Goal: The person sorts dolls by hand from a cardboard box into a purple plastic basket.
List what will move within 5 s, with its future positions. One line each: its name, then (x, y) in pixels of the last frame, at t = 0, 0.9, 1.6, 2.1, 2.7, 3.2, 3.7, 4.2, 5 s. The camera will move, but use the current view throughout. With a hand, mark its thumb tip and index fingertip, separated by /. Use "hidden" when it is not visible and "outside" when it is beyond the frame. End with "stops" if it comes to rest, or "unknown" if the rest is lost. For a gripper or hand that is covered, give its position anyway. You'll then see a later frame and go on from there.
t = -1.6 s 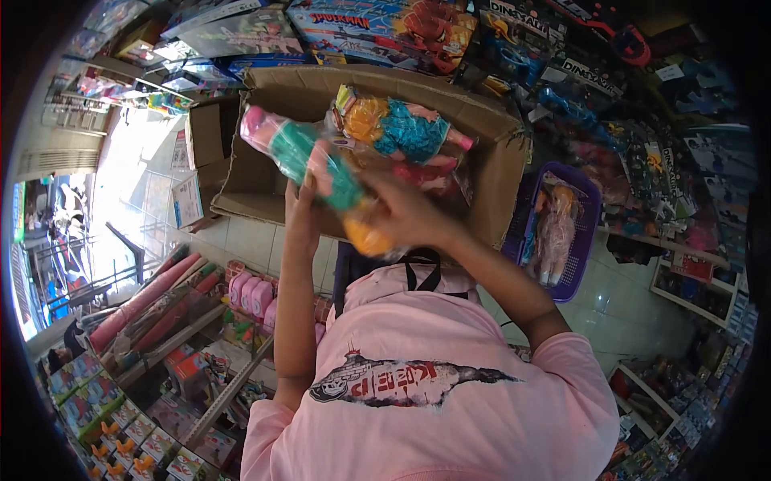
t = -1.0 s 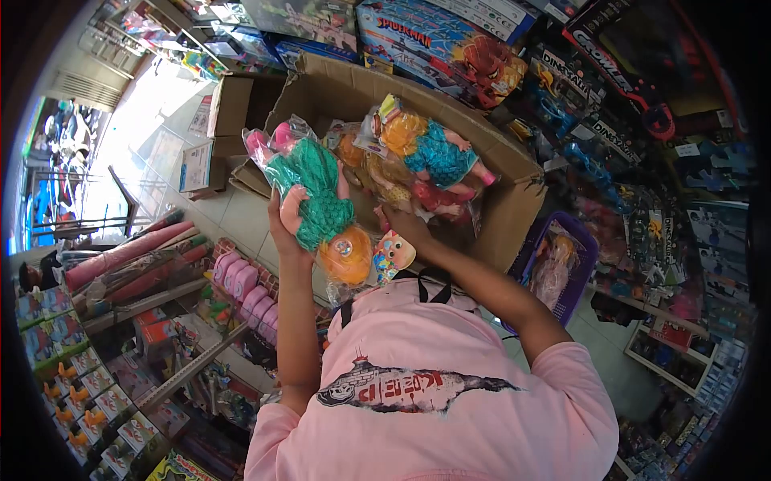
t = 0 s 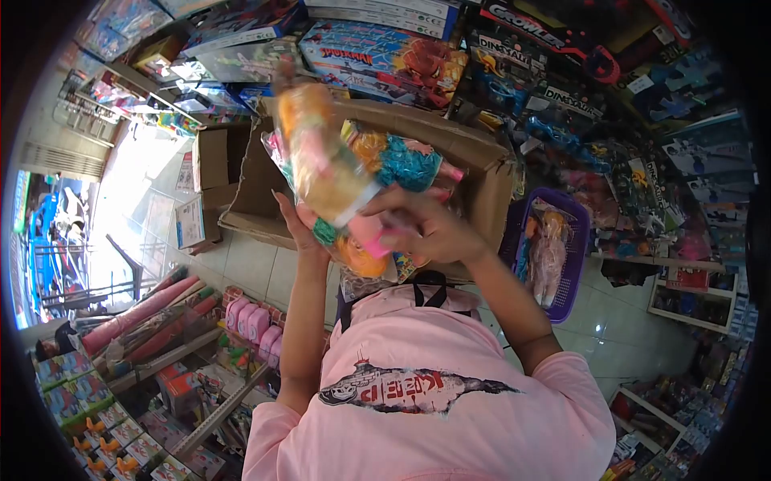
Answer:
bagged doll in green dress: (325, 230) (328, 141) (265, 170) (258, 188) hidden hidden hidden hidden hidden
bagged doll in gold dress with pink shoes: (331, 174) (309, 187) (296, 143) (291, 158) hidden hidden hidden hidden hidden
bagged doll in shiny turquoise outfit: (407, 162) (407, 162) (398, 154) (398, 164) (511, 355) (528, 406) (542, 372) (590, 297) (532, 246)
left hand: (275, 192)/(313, 169) (307, 181)/(331, 166) (259, 147)/(284, 135) (256, 158)/(283, 148) unknown
right hand: (385, 250)/(365, 209) (350, 208)/(359, 171) (372, 174)/(388, 144) (415, 167)/(422, 164) (545, 372)/(546, 374) (554, 422)/(547, 421) (564, 388)/(557, 387) (605, 304)/(604, 309) (523, 259)/(536, 238)

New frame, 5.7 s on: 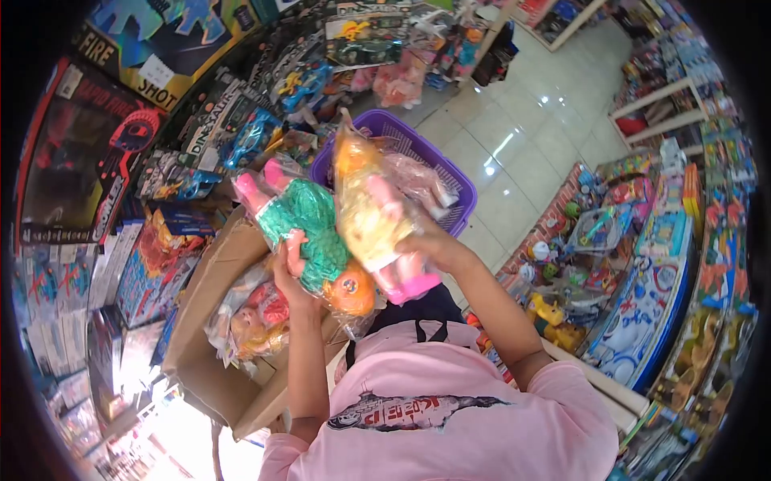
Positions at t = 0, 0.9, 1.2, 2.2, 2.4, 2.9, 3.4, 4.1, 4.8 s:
bagged doll in green dress: (308, 234) (311, 244) (308, 237) (385, 180) (383, 181) (393, 185) stops
left hand: (278, 246)/(297, 230) (270, 255)/(291, 236) (279, 246)/(299, 228) (375, 231)/(368, 207) (374, 226)/(367, 206) (404, 263)/(397, 254) (371, 362)/(367, 366) (375, 405)/(379, 403) (224, 441)/(225, 436)
right hand: (396, 246)/(383, 200) (393, 248)/(393, 210) (377, 283)/(383, 222) (408, 214)/(412, 188) (407, 212)/(410, 188) (427, 239)/(433, 222) (486, 327)/(489, 323) (438, 308)/(443, 309) (406, 258)/(402, 253)

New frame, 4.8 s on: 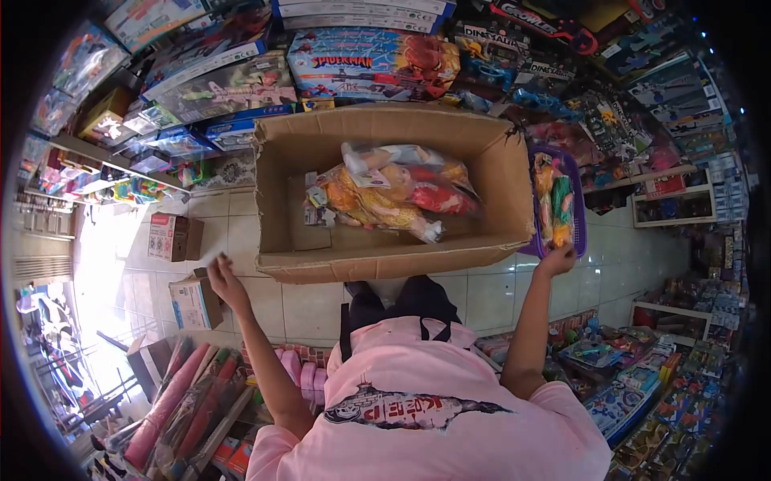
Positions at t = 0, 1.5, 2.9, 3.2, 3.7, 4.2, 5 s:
large bagged doll in red dress: (431, 192) (435, 202) (547, 212) (563, 222) (554, 232) (559, 229) (578, 215)
bagged doll in pale blue dress: (404, 156) (403, 152) (613, 212) (607, 216) (584, 206) (589, 216) hidden
left hand: (220, 259)/(223, 255) (408, 193)/(389, 187) (569, 240)/(556, 220) (579, 250)/(565, 232) (571, 255)/(555, 241) (569, 238)/(558, 231) (572, 249)/(574, 222)
right hand: (569, 242)/(562, 239) (443, 187)/(448, 177) (601, 256)/(601, 237) (599, 244)/(609, 235) (580, 231)/(592, 218) (591, 233)/(595, 221) (590, 232)/(605, 215)

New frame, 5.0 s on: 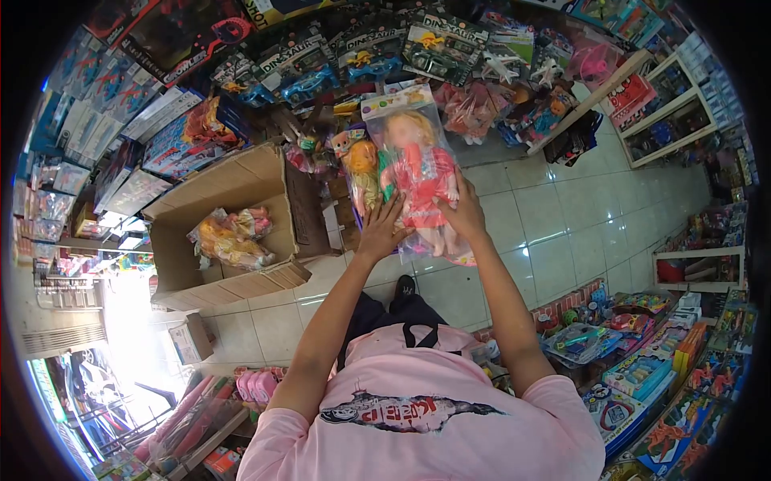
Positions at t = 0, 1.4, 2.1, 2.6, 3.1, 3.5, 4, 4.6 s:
large bagged doll in red dress: (422, 183) (443, 177) stops
left hand: (414, 231)/(403, 195) (263, 338)/(266, 341) (147, 306)/(150, 303) (202, 256)/(208, 251) (217, 251)/(228, 254) (207, 237)/(219, 247) (206, 241)/(215, 248) (175, 231)/(194, 236)
right hand: (435, 200)/(459, 166) (395, 287)/(400, 288) (336, 246)/(348, 266) (225, 225)/(231, 220) (216, 237)/(223, 223) (213, 230)/(226, 218) (215, 218)/(226, 227) (185, 208)/(194, 225)

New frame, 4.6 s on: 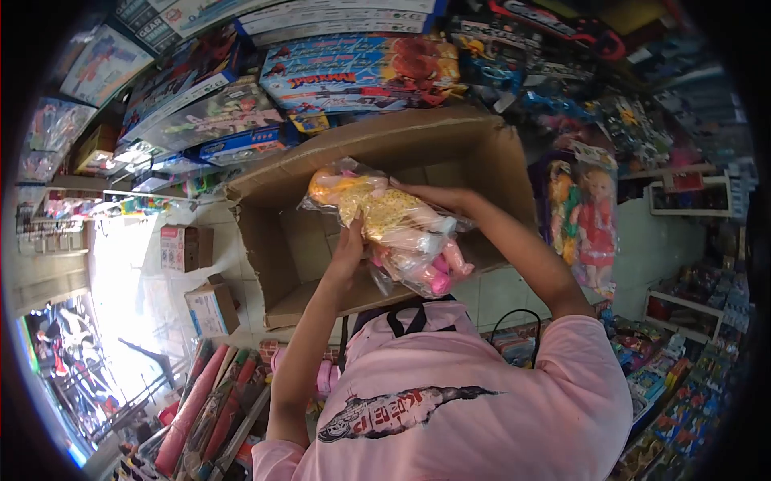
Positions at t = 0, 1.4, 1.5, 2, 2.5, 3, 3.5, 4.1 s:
large bagged doll in red dress: (596, 228) (596, 228) (596, 228) (596, 228) (596, 228) (597, 228) (595, 251) (603, 307)
bunch of bagged dolls in yellow dresses: (385, 220) (591, 246) (593, 237) (570, 215) (561, 220) (552, 227) (563, 222) (590, 275)
purple plastic basket: (566, 214) (566, 214) (566, 214) (566, 214) (566, 214) (566, 229) (572, 236) (592, 289)
left hand: (358, 213)/(365, 219) (613, 267)/(604, 240) (618, 255)/(609, 227) (583, 227)/(570, 210) (570, 230)/(557, 212) (566, 201)/(552, 203) (591, 189)/(580, 193) (619, 253)/(611, 262)
right hand: (392, 182)/(380, 206) (635, 260)/(620, 252) (638, 250)/(625, 238) (606, 250)/(620, 226) (599, 256)/(609, 225) (621, 219)/(608, 219) (615, 251)/(605, 248) (614, 318)/(610, 318)

